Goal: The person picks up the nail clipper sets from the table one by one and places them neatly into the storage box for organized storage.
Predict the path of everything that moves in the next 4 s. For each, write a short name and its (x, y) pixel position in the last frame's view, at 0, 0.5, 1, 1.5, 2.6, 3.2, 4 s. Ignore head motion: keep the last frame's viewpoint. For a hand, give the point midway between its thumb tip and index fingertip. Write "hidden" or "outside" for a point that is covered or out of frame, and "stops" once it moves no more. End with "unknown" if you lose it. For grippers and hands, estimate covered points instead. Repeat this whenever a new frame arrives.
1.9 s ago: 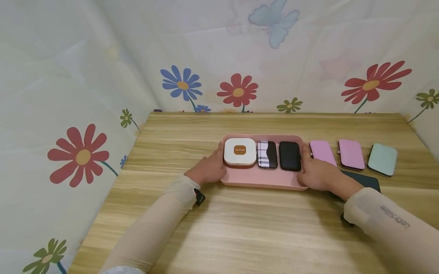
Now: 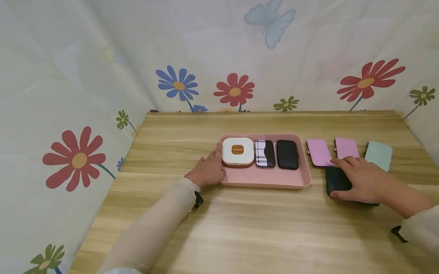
dark teal nail clipper case: (348, 186) (344, 183) (341, 180) (322, 163) (266, 151) (258, 148) (243, 150)
right hand: (329, 176) (337, 183) (334, 181) (320, 165) (266, 151) (256, 149) (241, 151)

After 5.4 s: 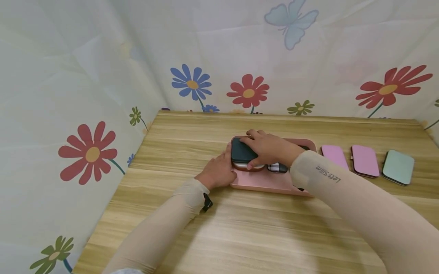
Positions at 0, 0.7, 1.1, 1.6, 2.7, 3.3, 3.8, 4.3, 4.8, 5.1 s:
pink nail clipper case: (334, 155) (334, 155) (334, 155) (334, 155) (339, 156) (337, 150) (324, 151) (299, 150) (283, 154) (280, 155)
right hand: (245, 153) (270, 144) (294, 141) (319, 146) (324, 156) (322, 150) (311, 150) (289, 151) (276, 155) (272, 155)

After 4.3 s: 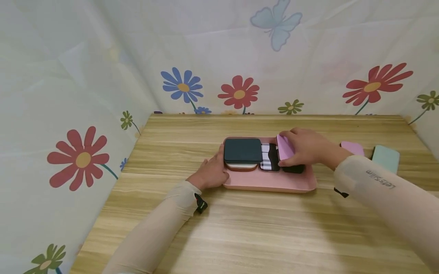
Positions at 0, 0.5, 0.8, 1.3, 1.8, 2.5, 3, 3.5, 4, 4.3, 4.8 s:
pink nail clipper case: (287, 148) (273, 152) stops
right hand: (280, 150) (268, 154) (264, 155) (262, 154) (263, 154) (271, 152) (300, 142) (337, 153) (345, 154) stops

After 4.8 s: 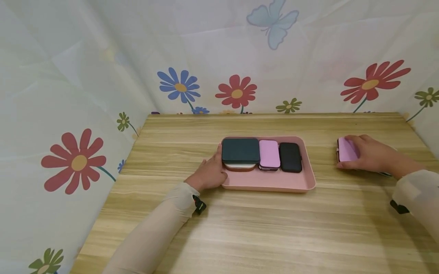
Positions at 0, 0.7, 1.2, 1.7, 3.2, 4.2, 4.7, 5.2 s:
pink nail clipper case: (349, 151) (330, 146) (314, 145) (296, 147) (290, 153) stops
mint green nail clipper case: (386, 174) (386, 174) (386, 174) (386, 174) (386, 174) (386, 174) (383, 165) (382, 159)
right hand: (341, 151) (322, 148) (308, 147) (291, 149) (286, 155) (328, 144) (365, 149) (376, 155)

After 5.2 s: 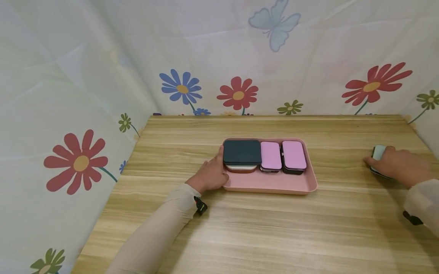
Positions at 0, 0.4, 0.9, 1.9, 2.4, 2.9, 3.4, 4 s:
mint green nail clipper case: (385, 161) (379, 159) (368, 155) (345, 147) (327, 140) (304, 145) (285, 150) (284, 152)

